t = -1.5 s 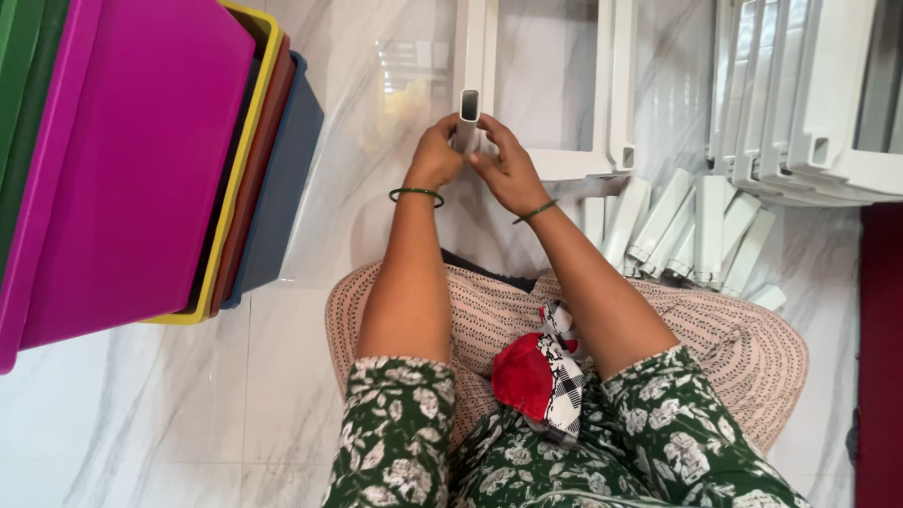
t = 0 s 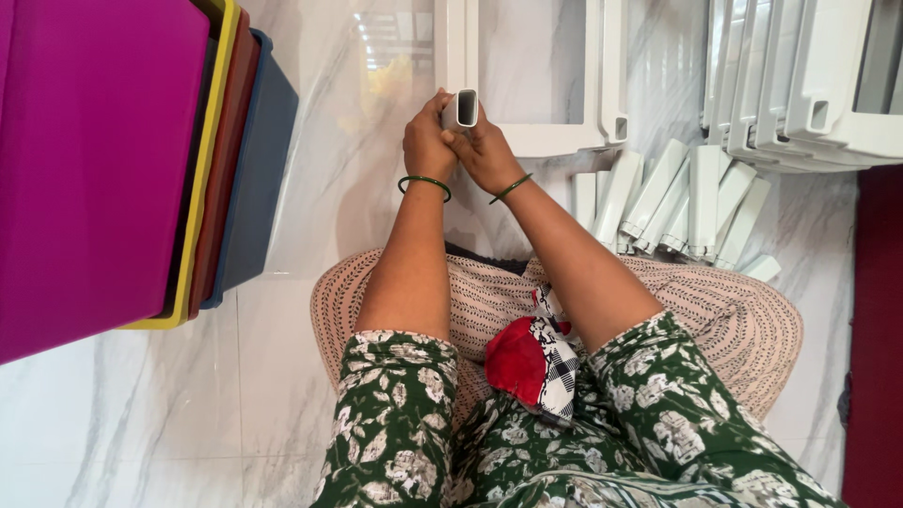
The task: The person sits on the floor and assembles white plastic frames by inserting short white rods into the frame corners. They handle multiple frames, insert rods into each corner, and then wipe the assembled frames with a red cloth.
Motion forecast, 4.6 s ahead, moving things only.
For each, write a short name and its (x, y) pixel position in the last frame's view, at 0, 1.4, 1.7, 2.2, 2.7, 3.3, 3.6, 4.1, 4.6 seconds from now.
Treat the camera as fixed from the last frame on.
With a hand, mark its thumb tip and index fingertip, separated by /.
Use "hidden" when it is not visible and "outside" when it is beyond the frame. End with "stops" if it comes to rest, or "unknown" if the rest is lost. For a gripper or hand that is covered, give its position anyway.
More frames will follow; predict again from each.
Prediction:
white rectangular plastic frame: (533, 63) (540, 44) (548, 38) (494, 79) (462, 72) (469, 131) (467, 122) stops
white hollow plastic rod: (463, 116) (729, 171) (729, 165) (720, 191) stops
left hand: (455, 116)/(448, 94) (678, 203)/(683, 162) (581, 166)/(576, 116) (514, 193)/(501, 174) (497, 172)/(498, 159) (513, 212)/(510, 206) (555, 148)/(542, 136) (560, 94)/(556, 0) (556, 103)/(551, 13)
right hand: (444, 132)/(452, 95) (705, 194)/(736, 179) (706, 186)/(735, 177) (697, 192)/(744, 173) (560, 251)/(555, 230) (578, 224)/(576, 202) (586, 129)/(600, 93) outside outside

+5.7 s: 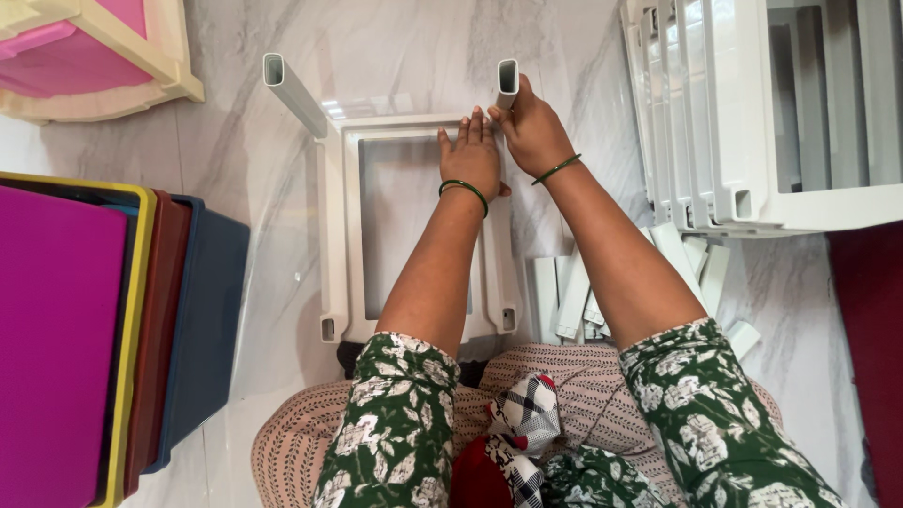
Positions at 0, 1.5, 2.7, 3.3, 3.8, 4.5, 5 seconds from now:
white rectangular plastic frame: (416, 226) (406, 232) (441, 236) (441, 236) (441, 236) (452, 242) (470, 234)
white hollow plastic rod: (505, 90) (504, 90) (661, 243) (677, 251) (697, 281) stops
left hand: (505, 197)/(484, 116) (493, 117)/(486, 98) (640, 275)/(630, 232) (660, 280)/(642, 242) (532, 293)/(528, 269) (409, 245)/(371, 229) (388, 166)/(359, 137)
right hand: (494, 108)/(510, 82) (486, 108)/(512, 64) (652, 273)/(667, 232) (670, 280)/(696, 252) (537, 289)/(528, 257) (492, 319)/(507, 309) (418, 219)/(420, 186)

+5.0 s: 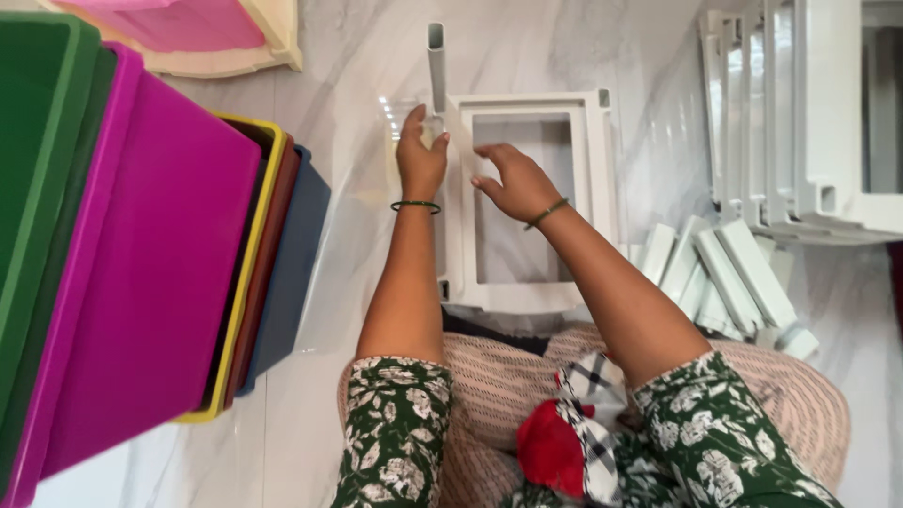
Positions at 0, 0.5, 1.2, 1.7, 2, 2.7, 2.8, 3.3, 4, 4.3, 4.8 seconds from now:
white rectangular plastic frame: (525, 200) (531, 183) (523, 183) (528, 183) (528, 184) (530, 186) (530, 186) (521, 188) stops
white hollow plastic rod: (437, 68) (434, 43) (423, 51) (428, 47) (423, 42) (436, 46) (440, 21) (436, 38) (734, 207) (755, 212) (730, 219)
left hand: (447, 136)/(422, 106) (447, 95)/(435, 72) (435, 89)/(428, 74) (438, 86)/(432, 71) (435, 86)/(429, 75) (439, 88)/(429, 68) (440, 91)/(431, 68) (455, 88)/(442, 74) (697, 235)/(691, 207) (739, 249)/(721, 218) (731, 247)/(705, 223)
right hand: (476, 181)/(480, 151) (434, 81)/(445, 51) (425, 86)/(435, 55) (426, 80)/(440, 52) (424, 77)/(438, 54) (432, 73)/(445, 46) (435, 61)/(449, 38) (456, 88)/(456, 42) (729, 256)/(745, 210) (760, 258)/(775, 225) (738, 251)/(767, 229)

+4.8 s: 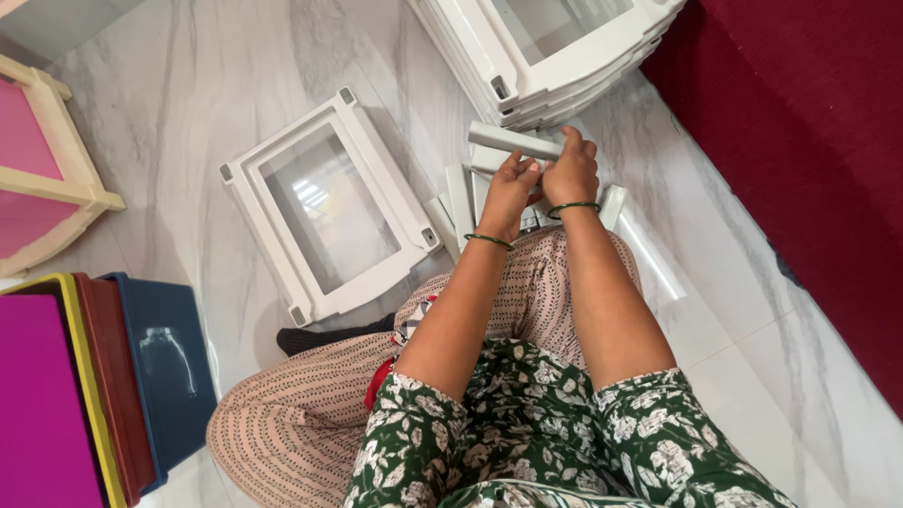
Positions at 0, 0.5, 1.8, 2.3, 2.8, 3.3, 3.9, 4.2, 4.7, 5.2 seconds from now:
white rectangular plastic frame: (330, 207) (330, 207) (242, 218) (256, 265) (306, 219) (319, 212) (316, 223) (310, 233) stops
white hollow plastic rod: (516, 143) (521, 144) (532, 156) stops
small off-white plastic foot: hidden hidden hidden (320, 297) (320, 297) (320, 297) (320, 297) (320, 297) (338, 275) (344, 277)
left hand: (536, 166)/(519, 151) (513, 183)/(507, 164) (307, 242)/(301, 223) (216, 228)/(198, 214) (219, 244)/(151, 294) (270, 261)/(253, 258) (273, 259)/(252, 252) (371, 241)/(351, 214) (413, 253)/(400, 223) (406, 255)/(398, 224)
right hand: (549, 165)/(564, 131) (541, 169)/(560, 135) (374, 260)/(361, 193) (391, 216)/(396, 218) (394, 199)/(395, 194) (416, 220)/(411, 194) (413, 225)/(407, 199) (412, 225)/(400, 200) (409, 257)/(396, 228) (400, 262)/(386, 236)

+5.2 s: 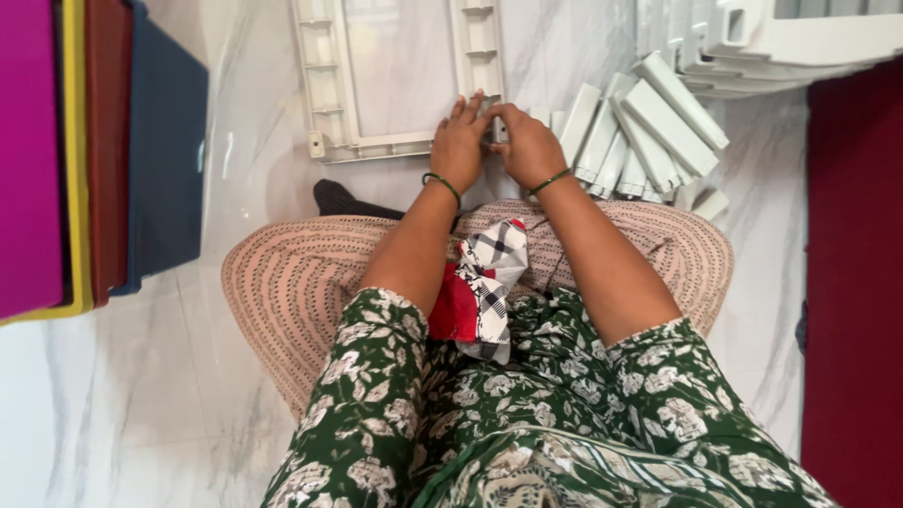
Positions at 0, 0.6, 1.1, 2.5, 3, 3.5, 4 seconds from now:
white rectangular plastic frame: (402, 63) (409, 41) (409, 41) (393, 37) (412, 66) (410, 64) (406, 55)
small off-white plastic foot: (499, 130) (566, 116) (590, 131) (592, 140) stops
small off-white plastic foot: (317, 144) (317, 144) (317, 144) hidden (344, 132) (344, 130) (347, 103)
left hand: (483, 144)/(493, 106) (553, 139)/(547, 100) (585, 149)/(574, 119) (340, 111)/(335, 112) (353, 103)/(351, 106) (349, 100)/(348, 102) (352, 82)/(349, 88)
right hand: (492, 147)/(494, 112) (551, 133)/(556, 89) (593, 148)/(590, 125) (340, 162)/(336, 131) (354, 143)/(349, 119) (349, 145)/(345, 119) (349, 122)/(349, 89)

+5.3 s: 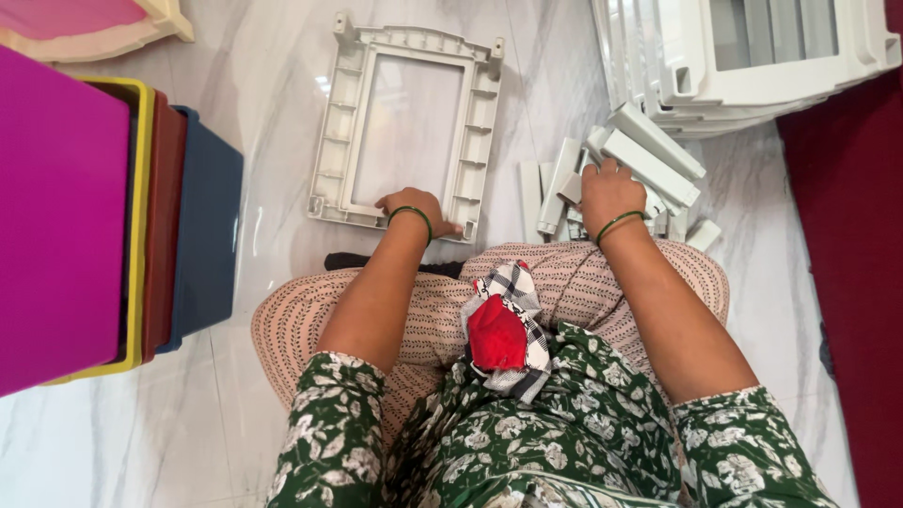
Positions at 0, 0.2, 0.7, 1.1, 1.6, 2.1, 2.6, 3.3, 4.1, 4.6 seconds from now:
white rectangular plastic frame: (409, 134) (410, 129) (399, 125) (395, 124) (383, 115) (380, 113) (369, 126) (369, 126) (370, 134) (387, 128)
small off-white plastic foot: (497, 54) (497, 54) (497, 54) (497, 54) (481, 170) (478, 166) (484, 161) (589, 169) (595, 186) (595, 186)
left hand: (459, 227)/(423, 215) (484, 207)/(444, 177) (420, 207)/(406, 181) (441, 184)/(440, 157) (467, 182)/(474, 167) (471, 183)/(472, 166) (478, 175)/(476, 156) (585, 187)/(566, 168) (446, 201)/(414, 174) (412, 181)/(352, 188)
right hand: (585, 204)/(596, 179) (562, 203)/(578, 178) (553, 200)/(554, 165) (522, 168)/(511, 123) (487, 181)/(482, 160) (484, 175)/(478, 160) (485, 173)/(482, 153) (594, 183)/(589, 162) (491, 203)/(485, 178) (460, 240)/(447, 212)

